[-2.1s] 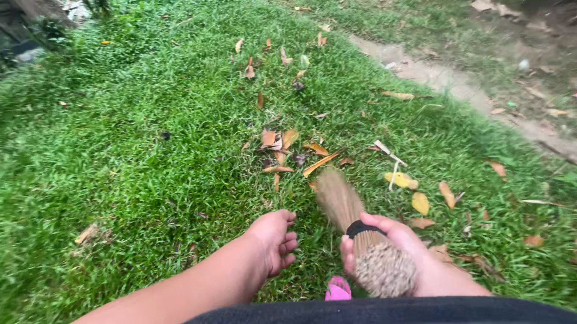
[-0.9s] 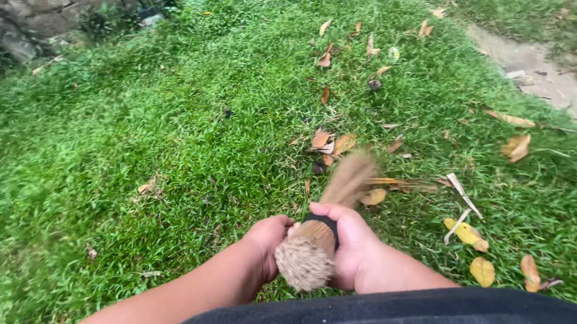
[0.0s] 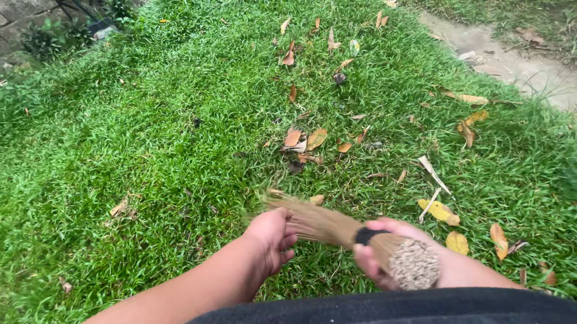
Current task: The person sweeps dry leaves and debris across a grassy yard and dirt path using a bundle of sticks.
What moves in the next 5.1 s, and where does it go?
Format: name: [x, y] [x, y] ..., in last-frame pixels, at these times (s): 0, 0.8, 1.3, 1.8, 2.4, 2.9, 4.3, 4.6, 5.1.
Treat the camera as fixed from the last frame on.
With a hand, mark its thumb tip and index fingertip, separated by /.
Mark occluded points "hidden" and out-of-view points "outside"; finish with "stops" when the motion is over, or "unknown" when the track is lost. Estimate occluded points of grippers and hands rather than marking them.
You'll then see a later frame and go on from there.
stick broom: [347, 232] [367, 220] [277, 217] [315, 182] [324, 121] [283, 106] [312, 128] [274, 106] [294, 101]
left hand: [287, 214]/[292, 218] [292, 226]/[294, 233] [266, 228]/[275, 230] [249, 235]/[254, 238] [235, 168]/[239, 175] [217, 140]/[221, 146] [240, 127]/[243, 133] [229, 134]/[235, 140] [230, 118]/[234, 126]
right hand: [372, 229]/[360, 247] [381, 204]/[362, 220] [292, 212]/[275, 232] [300, 199]/[295, 212] [292, 140]/[290, 148] [283, 103]/[273, 111] [314, 126]/[310, 137] [270, 108]/[260, 125] [276, 120]/[276, 133]

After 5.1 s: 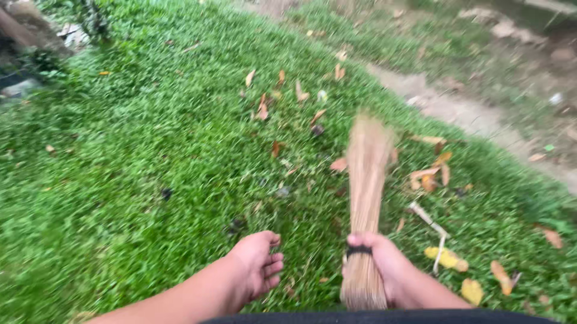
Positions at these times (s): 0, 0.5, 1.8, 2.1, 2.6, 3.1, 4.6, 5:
stick broom: [365, 212] [287, 129] [221, 232] [185, 289] [191, 260] [207, 206] [275, 146] [263, 156]
left hand: [279, 237]/[282, 243] [323, 140]/[345, 156] [281, 217]/[274, 217] [278, 233]/[274, 233] [270, 223]/[273, 217] [255, 219]/[282, 182] [303, 180]/[337, 173] [316, 175]/[337, 168]
right hand: [350, 239]/[348, 252] [431, 275]/[421, 256] [313, 189]/[313, 199] [317, 242]/[308, 254] [313, 213]/[302, 233] [302, 197]/[299, 199] [346, 101]/[337, 116] [343, 149]/[333, 168]

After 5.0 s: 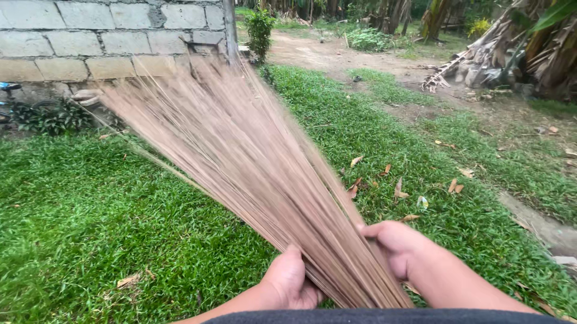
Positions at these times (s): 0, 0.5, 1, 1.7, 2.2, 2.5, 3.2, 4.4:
stick broom: [284, 198] [299, 197] [319, 198] [332, 225] [325, 264] [403, 307] [335, 288] [272, 250]
left hand: [309, 228]/[337, 237] [312, 217]/[349, 232] [312, 216]/[329, 227] [338, 179]/[337, 191] [292, 243]/[305, 255] [276, 256]/[282, 264] [258, 262]/[267, 270] [264, 240]/[268, 247]
right hand: [359, 229]/[346, 243] [364, 242]/[354, 250] [364, 221]/[357, 229] outside [330, 253]/[321, 273] [388, 295]/[379, 302] [345, 283]/[339, 295] [288, 247]/[271, 261]

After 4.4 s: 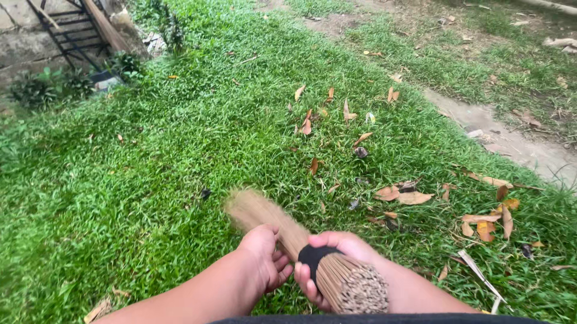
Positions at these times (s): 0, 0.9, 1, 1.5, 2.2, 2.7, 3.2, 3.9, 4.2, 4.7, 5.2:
stick broom: [301, 247] [375, 152] [399, 145] [426, 108] [441, 108] [507, 142] [471, 165] [433, 157] [419, 195] [396, 189] [431, 158]
left hand: [274, 229]/[280, 236] [323, 157]/[322, 172] [328, 151]/[330, 164] [349, 141]/[356, 149] [387, 123]/[393, 135] [376, 145]/[383, 154] [361, 144]/[366, 150] [336, 157]/[338, 163] [318, 161]/[319, 167] [326, 166]/[326, 172] [290, 148]/[292, 153]
right hand: [318, 237]/[305, 260] [378, 148]/[375, 160] [390, 145]/[387, 154] [426, 102]/[421, 113] [454, 97]/[443, 109] [469, 139]/[460, 143] [468, 164]/[461, 174] [444, 134]/[430, 130] [434, 189]/[417, 197] [423, 181]/[400, 190] [415, 150]/[401, 165]

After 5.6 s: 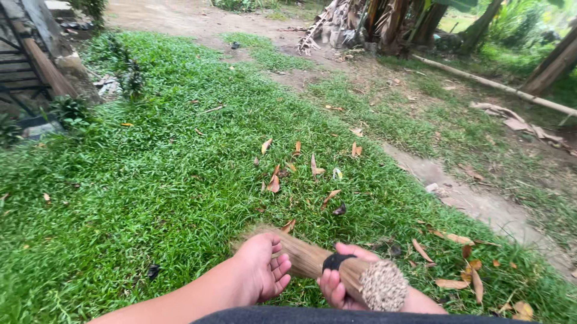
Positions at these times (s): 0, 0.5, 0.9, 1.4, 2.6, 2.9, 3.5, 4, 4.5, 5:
stick broom: [323, 261] [454, 246] [353, 229] [401, 221] [389, 209] [400, 235] [372, 207] [402, 203] [301, 185] [280, 164]
left hand: [276, 241]/[279, 247] [278, 242]/[282, 248] [321, 232]/[325, 238] [287, 271]/[291, 274] [335, 242]/[340, 247] [328, 238]/[333, 243] [327, 219]/[333, 225] [297, 203]/[301, 208] [259, 193]/[262, 197] [251, 184]/[253, 188]
right hand: [342, 247]/[330, 272] [416, 224]/[404, 230] [365, 222]/[364, 239] [361, 217]/[350, 224] [390, 194]/[384, 212] [404, 215]/[402, 230] [376, 187]/[373, 205] [368, 193]/[359, 198] [313, 174]/[306, 187] [280, 156]/[267, 168]

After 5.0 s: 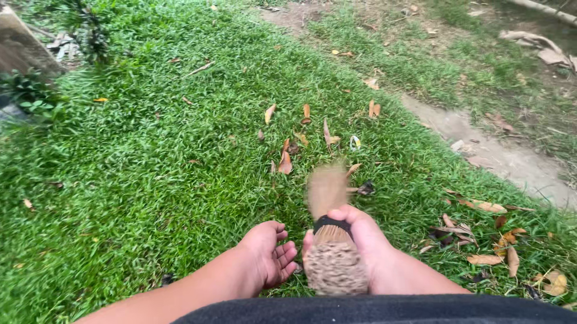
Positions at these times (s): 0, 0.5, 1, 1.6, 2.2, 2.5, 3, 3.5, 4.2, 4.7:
stick broom: [331, 223] [377, 211] [293, 200] [316, 143] [359, 103] [366, 118] [325, 83] [288, 74] [242, 73] [226, 74]
left hand: [280, 228]/[284, 235] [243, 232]/[246, 239] [267, 203]/[272, 210] [295, 151]/[307, 159] [308, 129]/[312, 138] [315, 123]/[319, 128] [295, 120]/[299, 125] [222, 105]/[225, 109] [183, 102]/[187, 107] [188, 91]/[191, 96]
right hand: [329, 210]/[310, 229] [382, 190]/[374, 200] [301, 190]/[301, 212] [311, 136]/[307, 152] [354, 102]/[348, 117] [364, 108]/[364, 124] [333, 81]/[328, 95] [279, 81]/[276, 90] [227, 76]/[220, 87] [238, 63]/[234, 74]

